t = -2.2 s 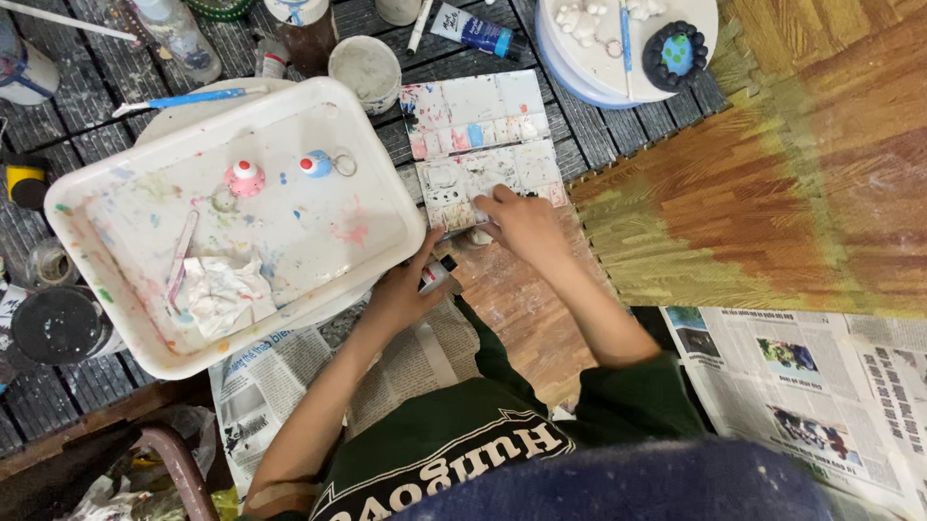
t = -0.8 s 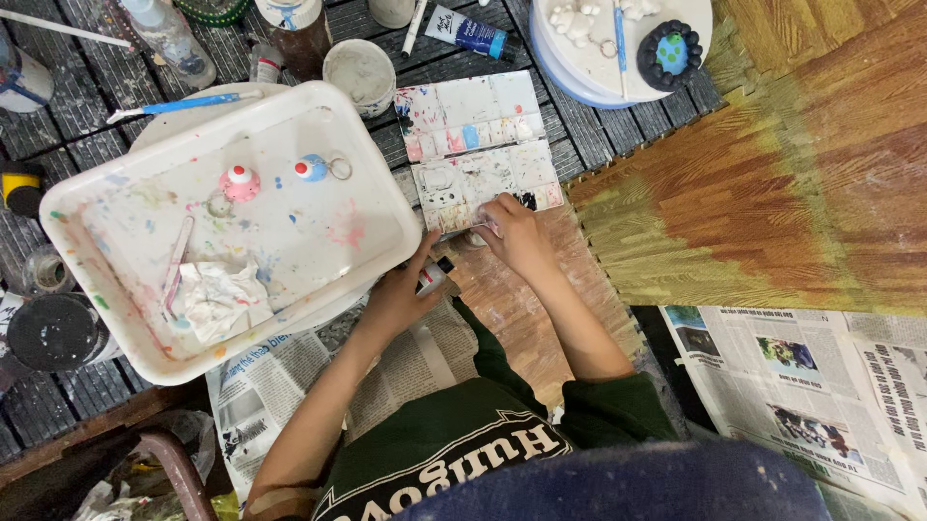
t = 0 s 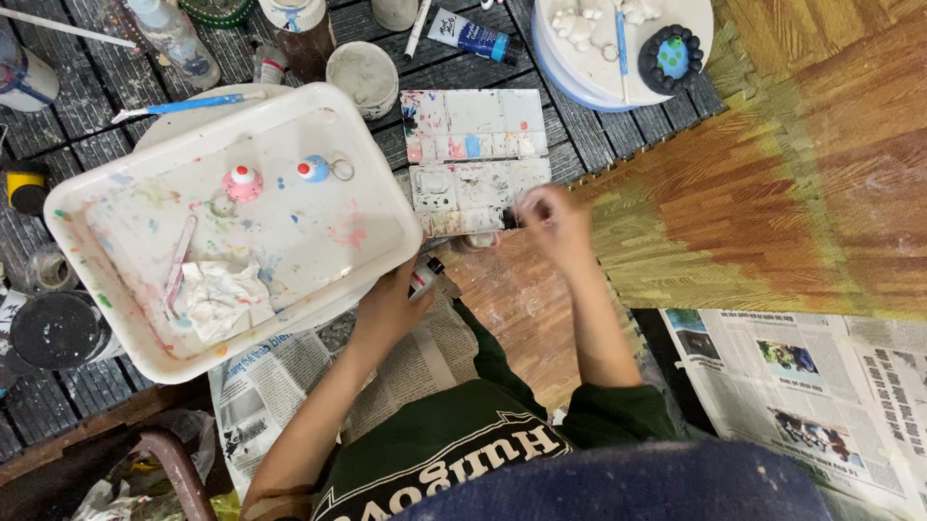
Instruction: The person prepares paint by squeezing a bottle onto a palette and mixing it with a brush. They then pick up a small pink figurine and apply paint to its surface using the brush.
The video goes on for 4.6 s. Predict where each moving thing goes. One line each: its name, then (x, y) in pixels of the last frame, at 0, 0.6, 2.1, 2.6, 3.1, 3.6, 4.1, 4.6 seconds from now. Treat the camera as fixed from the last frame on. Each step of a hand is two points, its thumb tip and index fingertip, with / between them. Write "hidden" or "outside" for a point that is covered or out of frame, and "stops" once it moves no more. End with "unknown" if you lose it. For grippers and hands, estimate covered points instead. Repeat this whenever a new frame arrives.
paint-stained white folding palette: (477, 162) (478, 160) (512, 128) (568, 111) (519, 138) (511, 135) (567, 106) (525, 116)
small translucent squeeze bottle: (422, 282) (394, 324) (275, 272) stops
small black bottle cap: (435, 266) (403, 310) (266, 266) stops
left hand: (432, 294)/(414, 239) (419, 336)/(406, 304) (421, 271)/(425, 236) (430, 252)/(410, 209) (442, 227)/(422, 158) (426, 238)/(405, 177) (439, 254)/(433, 217) (443, 255)/(439, 206)
right hand: (513, 202)/(521, 203) (556, 196)/(538, 192) (564, 224)/(551, 198) (594, 220)/(591, 197) (595, 217)/(591, 197) (595, 210)/(589, 198) (614, 203)/(604, 182) (587, 207)/(571, 186)

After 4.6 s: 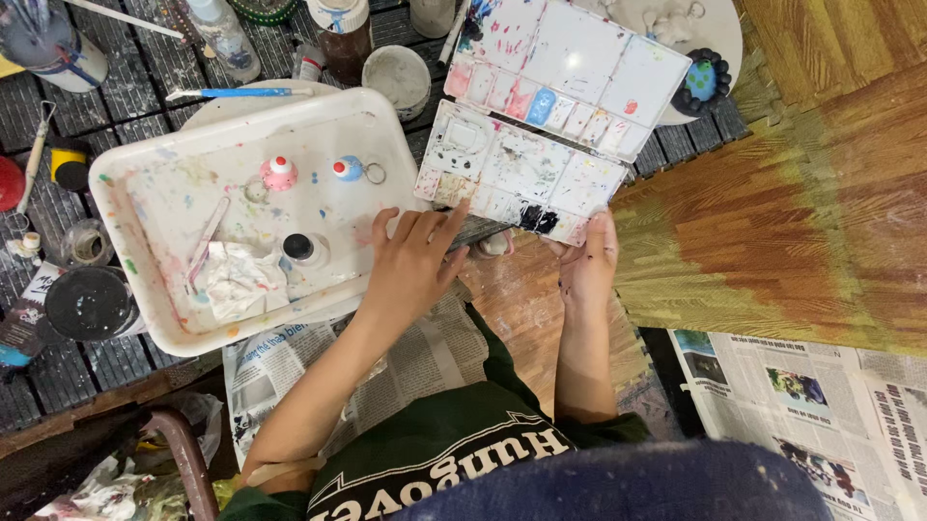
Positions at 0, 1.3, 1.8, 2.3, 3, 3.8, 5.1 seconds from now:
paint-stained white folding palette: (547, 124) (552, 130) (526, 141) (541, 132) (542, 134) (523, 134) (512, 139)
left hand: (461, 252)/(461, 204) (438, 236)/(457, 203) (441, 232)/(441, 213) (447, 244)/(431, 234) (460, 238)/(465, 217) (446, 246)/(461, 231) (439, 220)/(439, 211)
right hand: (603, 216)/(587, 196) (599, 227)/(589, 200) (578, 241)/(568, 219) (587, 229)/(578, 207) (593, 230)/(583, 205) (586, 225)/(571, 203) (578, 224)/(559, 207)

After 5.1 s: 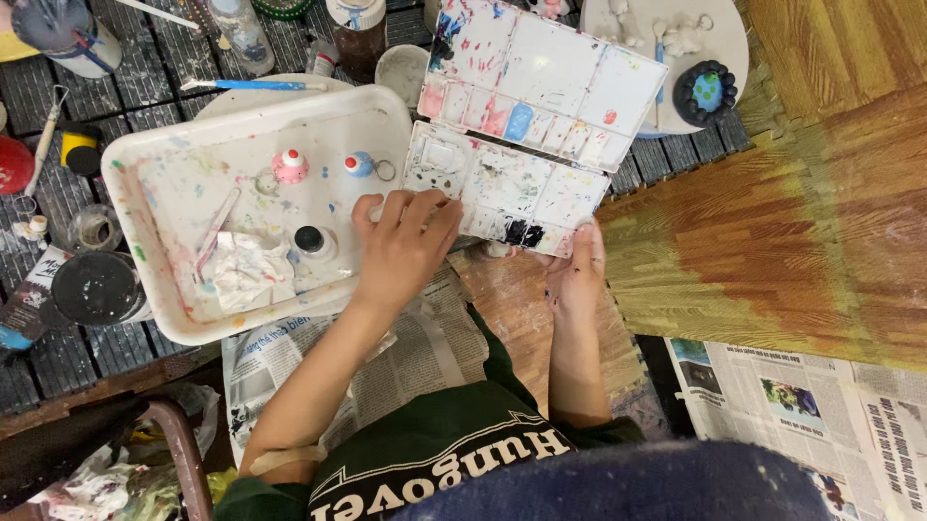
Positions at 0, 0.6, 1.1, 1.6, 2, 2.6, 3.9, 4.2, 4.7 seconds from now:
paint-stained white folding palette: (526, 137) (536, 143) (523, 141) (524, 136) (517, 137) (512, 141) (518, 137) (532, 135) (548, 142)
left hand: (452, 215)/(453, 207) (458, 214)/(465, 193) (454, 212)/(454, 190) (449, 230)/(442, 221) (449, 215)/(441, 203) (428, 211)/(426, 197) (428, 241)/(427, 227) (406, 269)/(401, 275) (412, 287)/(403, 282)
right hand: (588, 225)/(570, 208) (590, 241)/(577, 219) (582, 239)/(572, 217) (583, 233)/(569, 211) (578, 231)/(563, 213) (571, 233)/(561, 210) (577, 232)/(565, 210) (587, 228)/(574, 207) (599, 227)/(592, 206)

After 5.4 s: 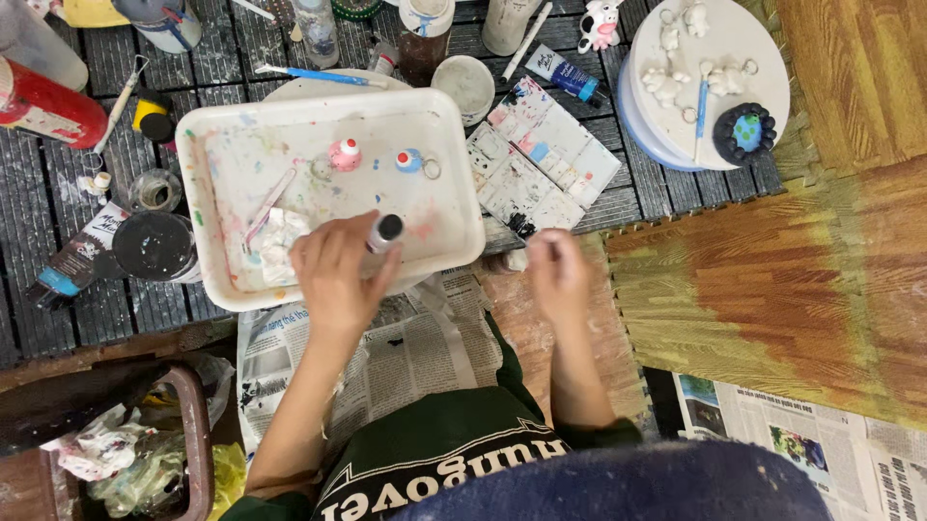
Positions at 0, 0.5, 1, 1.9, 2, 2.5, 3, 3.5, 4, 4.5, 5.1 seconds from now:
small translucent squeeze bottle: (381, 237) (425, 283) (422, 291) (422, 309) (425, 321) (418, 320) (403, 306) (411, 277) (402, 279) (361, 260) (369, 255)
small black bottle cap: (390, 226) (457, 266) (450, 266) hidden hidden hidden (437, 272) (423, 246) (432, 232) (397, 232) (413, 226)
left hand: (396, 246)/(375, 212) (442, 296)/(424, 259) (439, 309)/(424, 276) (440, 339)/(434, 323) (439, 349)/(434, 348) (434, 342)/(425, 345) (421, 312)/(426, 314) (432, 297)/(432, 285) (418, 301)/(421, 295) (390, 270)/(368, 242) (396, 265)/(375, 241)
right hand: (534, 238)/(533, 239) (429, 267)/(452, 258) (435, 265)/(444, 260) (431, 281)/(450, 280) (444, 312)/(447, 290) (438, 323)/(440, 284) (430, 289)/(425, 268) (441, 271)/(437, 257) (446, 253)/(441, 237) (401, 250)/(397, 219) (415, 264)/(417, 216)

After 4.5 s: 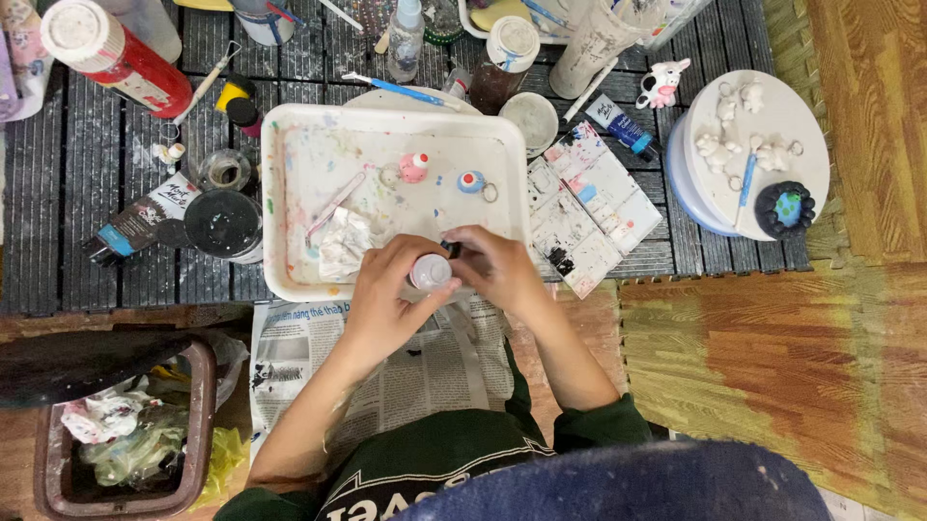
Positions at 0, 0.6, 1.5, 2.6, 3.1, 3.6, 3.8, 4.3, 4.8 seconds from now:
small translucent squeeze bottle: (430, 272) (434, 268) (570, 284) (586, 262) stops
small black bottle cap: (452, 249) (475, 248) stops
left hand: (455, 287)/(440, 257) (457, 282)/(442, 256) (448, 302)/(457, 252) (472, 293)/(473, 262) stops
right hand: (453, 267)/(454, 236) (469, 283)/(483, 238) (579, 285)/(574, 263) (570, 257)/(598, 250) (568, 260)/(591, 246) stops

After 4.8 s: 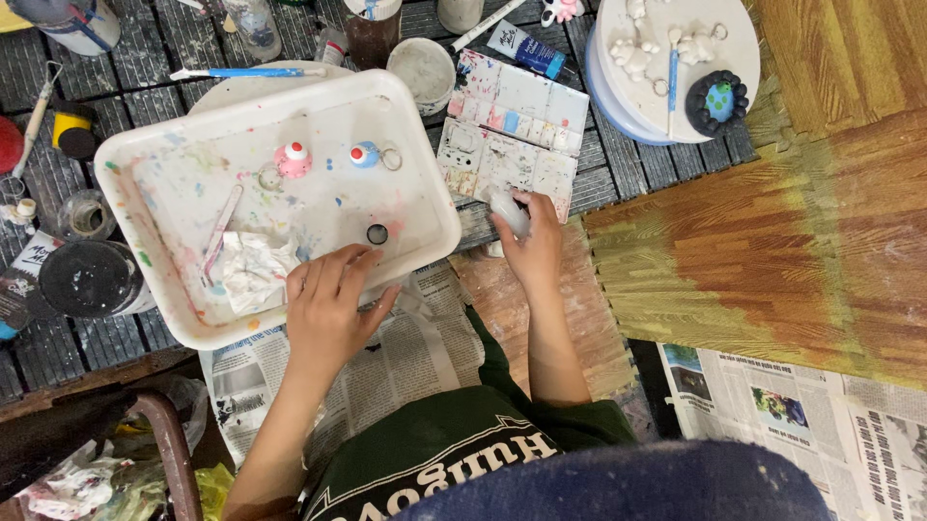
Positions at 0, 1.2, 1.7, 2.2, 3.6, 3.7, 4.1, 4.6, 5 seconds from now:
left hand: (391, 284)/(372, 252) (383, 285)/(368, 270) stops

